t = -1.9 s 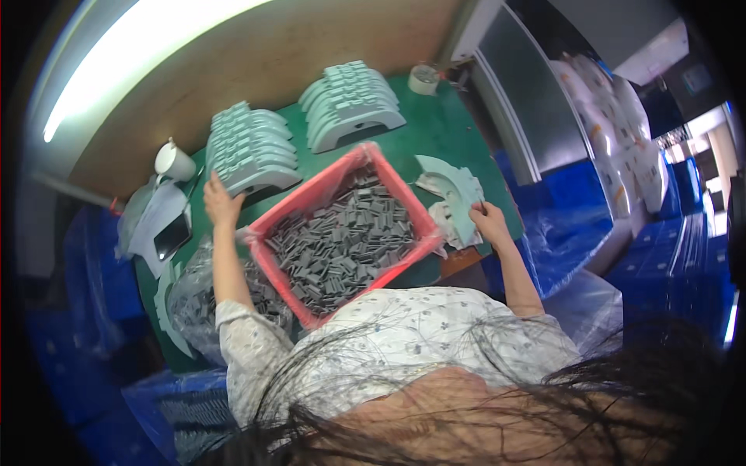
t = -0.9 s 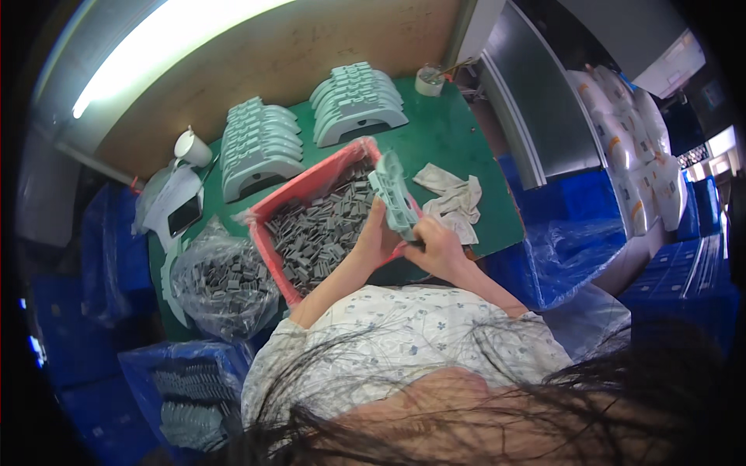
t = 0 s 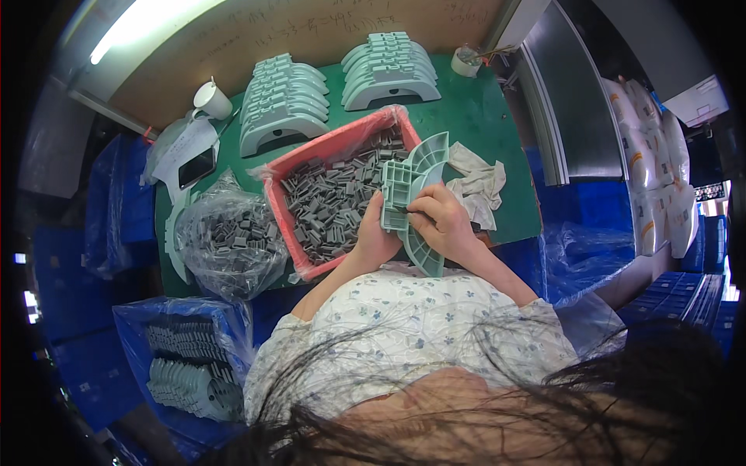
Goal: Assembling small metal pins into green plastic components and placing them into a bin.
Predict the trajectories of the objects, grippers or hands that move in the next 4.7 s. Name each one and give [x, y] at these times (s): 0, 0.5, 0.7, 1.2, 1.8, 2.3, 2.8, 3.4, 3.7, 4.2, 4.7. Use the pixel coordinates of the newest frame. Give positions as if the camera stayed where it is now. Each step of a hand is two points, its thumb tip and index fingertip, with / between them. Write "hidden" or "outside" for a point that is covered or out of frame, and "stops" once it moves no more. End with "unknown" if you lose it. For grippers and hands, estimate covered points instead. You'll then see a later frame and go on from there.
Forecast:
green curved plastic component: [413, 192] [409, 196] [409, 195] [408, 182] [408, 193] [396, 180] [437, 87] [386, 92] [396, 99] stops
thin black trimming knife: [407, 211] [406, 207] [408, 203] [406, 192] [428, 187] [426, 218] [470, 105] [421, 90] hidden hidden hidden
left hand: [379, 192]/[406, 187] [377, 195]/[401, 190] [379, 193]/[401, 189] [379, 193]/[405, 188] [376, 185]/[402, 181] [388, 188]/[389, 171] [390, 223]/[401, 221] [378, 237]/[381, 220] [381, 214]/[382, 193] [528, 223]/[527, 210] [486, 268]/[483, 284]
right hand: [415, 218]/[414, 209] [410, 212]/[411, 206] [416, 210]/[414, 201] [403, 198]/[404, 201] [429, 194]/[429, 185] [422, 227]/[424, 204] [468, 114]/[467, 100] [422, 94]/[420, 84] [445, 84]/[445, 79] [432, 75]/[427, 73] [402, 109]/[395, 103]

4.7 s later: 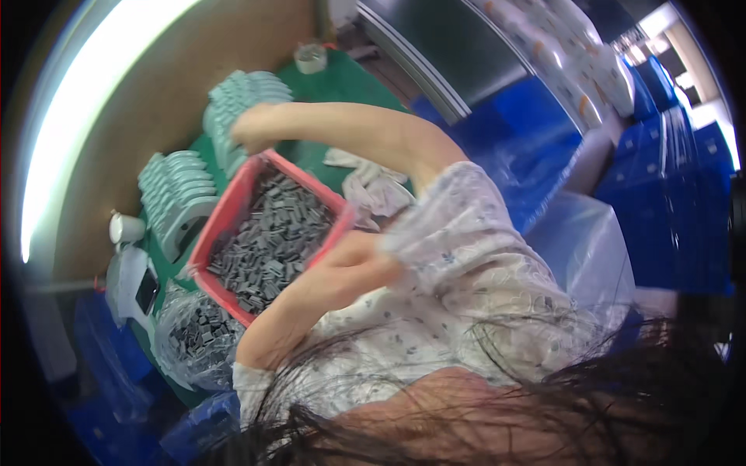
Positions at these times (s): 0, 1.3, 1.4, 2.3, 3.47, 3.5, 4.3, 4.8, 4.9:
thin black trimming knife: hidden hidden hidden hidden hidden hidden [275, 110] [335, 128] [345, 152]
left hand: [379, 269]/[393, 280] [312, 323]/[323, 320] [315, 325]/[326, 321] [307, 288]/[317, 283] [348, 227]/[397, 213] [338, 224]/[391, 208] [276, 270]/[272, 257] [279, 235]/[267, 222] [288, 223]/[277, 211]
right hand: [255, 149]/[249, 146] [214, 174]/[210, 172] [212, 179]/[209, 177] [198, 211]/[192, 212] [256, 126]/[250, 126] [266, 120]/[260, 119] [272, 119]/[277, 111] [302, 106]/[304, 106] [321, 120]/[317, 126]

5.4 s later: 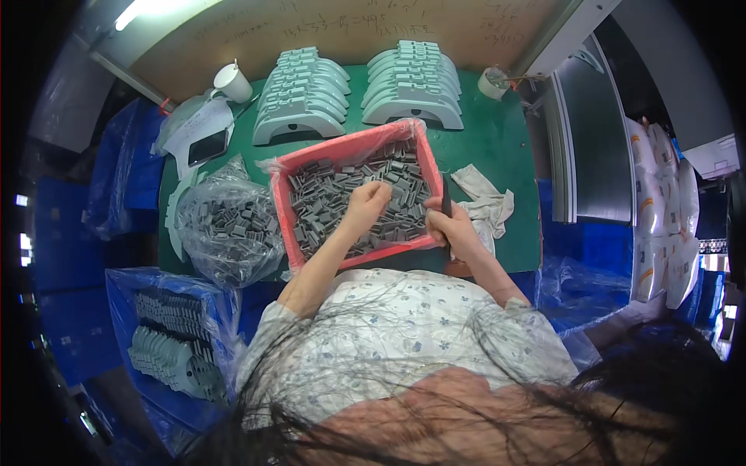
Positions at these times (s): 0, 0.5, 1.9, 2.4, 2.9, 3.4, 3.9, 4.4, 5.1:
thin black trimming knife: [448, 210] [423, 228] [418, 245] [408, 258] [405, 259] hidden hidden hidden hidden
small gray plastic clip: [386, 189] [401, 226] [401, 255] [400, 259] [398, 261] [399, 261] [399, 261] [399, 262] [378, 266]
left hand: [389, 189]/[391, 194] [398, 230]/[401, 219] [406, 266]/[411, 244] [408, 271]/[410, 245] [405, 272]/[406, 248] [406, 274]/[409, 247] [406, 272]/[407, 247] [407, 274]/[409, 247] [376, 252]/[382, 253]
right hand: [430, 216]/[426, 207] [406, 233]/[404, 227] [423, 250]/[416, 258] [414, 266]/[402, 254] [410, 264]/[399, 255] [411, 266]/[401, 257] [413, 266]/[403, 256] [410, 268]/[401, 257] [395, 211]/[397, 202]

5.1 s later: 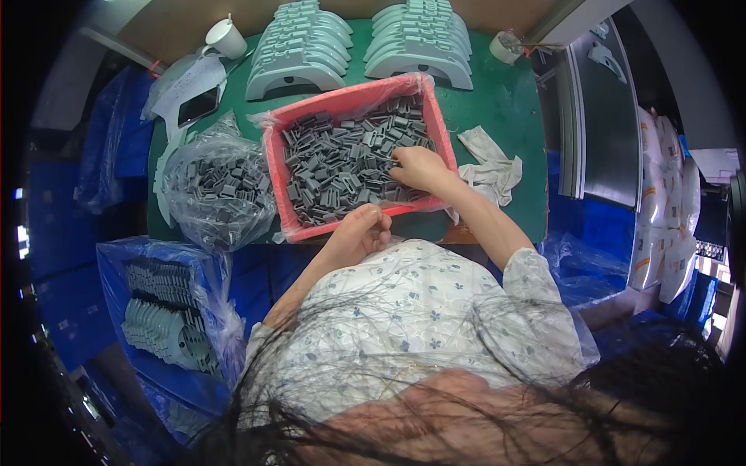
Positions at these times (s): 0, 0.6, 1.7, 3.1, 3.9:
small gray plastic clip: [379, 228] hidden [378, 219] [382, 226] [332, 216]
small gray plastic clip: [393, 161] [391, 187] [389, 201] [392, 212] [337, 211]
left hand: [377, 213]/[383, 214] [388, 195]/[387, 185] [378, 191]/[392, 196] [385, 200]/[396, 207] [326, 195]/[334, 191]
right hand: [398, 170]/[401, 161] [401, 193]/[399, 178] [406, 203]/[395, 194] [402, 206]/[391, 201] [389, 163]/[390, 156]

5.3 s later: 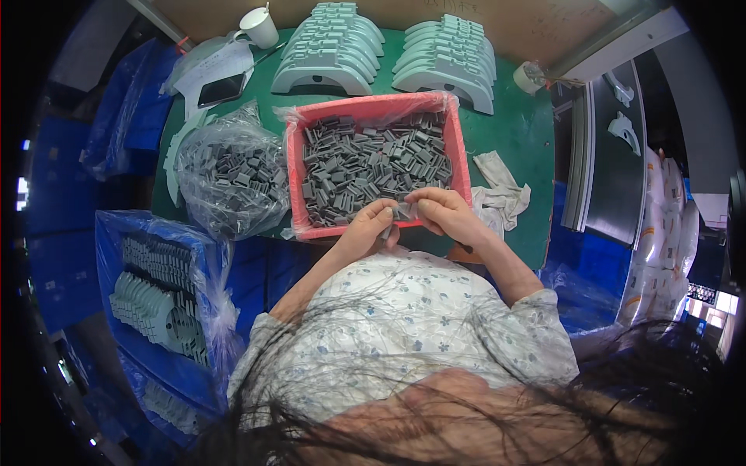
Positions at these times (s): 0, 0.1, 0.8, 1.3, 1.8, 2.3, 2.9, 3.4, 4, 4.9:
green curved plastic component: [624, 129] [624, 129] [624, 129] [624, 129] [624, 129] [624, 129] [624, 129] [624, 129] [662, 167] [621, 154]
thin black trimming knife: hidden hidden hidden hidden hidden [433, 238] [491, 229] [504, 222] hidden hidden
small gray plastic clip: [386, 233] [386, 237] [390, 245] [390, 250] [393, 250] [374, 231] hidden hidden hidden hidden
small gray plastic clip: [403, 211] [400, 220] [403, 227] [404, 233] [405, 234] [382, 213] hidden hidden hidden hidden
left hand: [389, 209]/[401, 209] [391, 212]/[403, 215] [398, 219]/[408, 234] [397, 224]/[408, 236] [400, 227]/[412, 235] [366, 203]/[378, 207] [244, 163]/[233, 145] [410, 165]/[420, 140] [487, 231]/[492, 213] [528, 187]/[518, 178]
right hand: [421, 203]/[408, 202] [419, 212]/[404, 207] [410, 224]/[399, 223] [418, 230]/[405, 226] [413, 228]/[401, 224] [420, 197]/[416, 200] [499, 205]/[498, 197] [510, 231]/[504, 217] [603, 154]/[616, 157] [603, 138]/[605, 135]

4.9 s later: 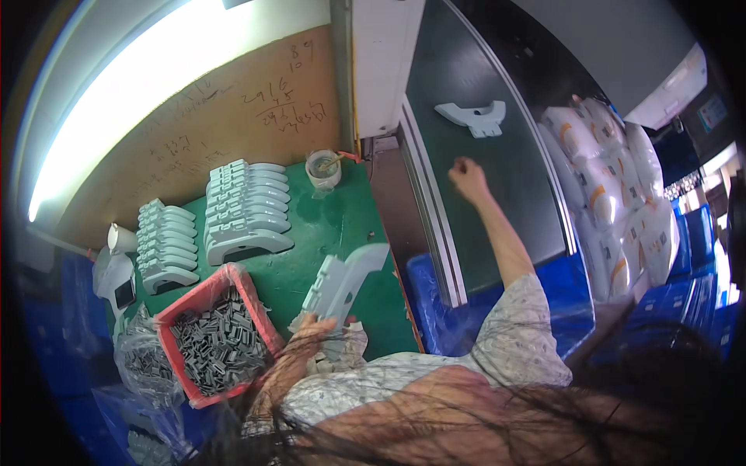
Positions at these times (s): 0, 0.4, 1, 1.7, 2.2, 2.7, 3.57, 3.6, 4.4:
green curved plastic component: [342, 283] [314, 279] [280, 318] [219, 352] [210, 359] [200, 357] [157, 296] [153, 290] [174, 274]
green curved plastic component: [476, 118] [481, 118] [395, 230] [293, 351] [293, 351] [293, 351] [293, 351] [293, 351] [316, 334]
thin black trimming knife: hidden hidden hidden [321, 341] [256, 382] [239, 387] [252, 391] [252, 391] [345, 348]
left hand: [334, 319]/[339, 302] [315, 311]/[325, 299] [273, 342]/[293, 320] [238, 378]/[221, 362] [206, 371]/[197, 364] [194, 366]/[186, 360] [148, 314]/[140, 306] [145, 309]/[139, 301] [156, 283]/[144, 275]
right hand: [453, 171]/[457, 163] [464, 127]/[476, 114] [401, 215]/[400, 194] [294, 321]/[299, 312] [241, 368]/[248, 367] [225, 377]/[233, 369] [238, 382]/[237, 367] [239, 382]/[238, 368] [331, 354]/[342, 336]

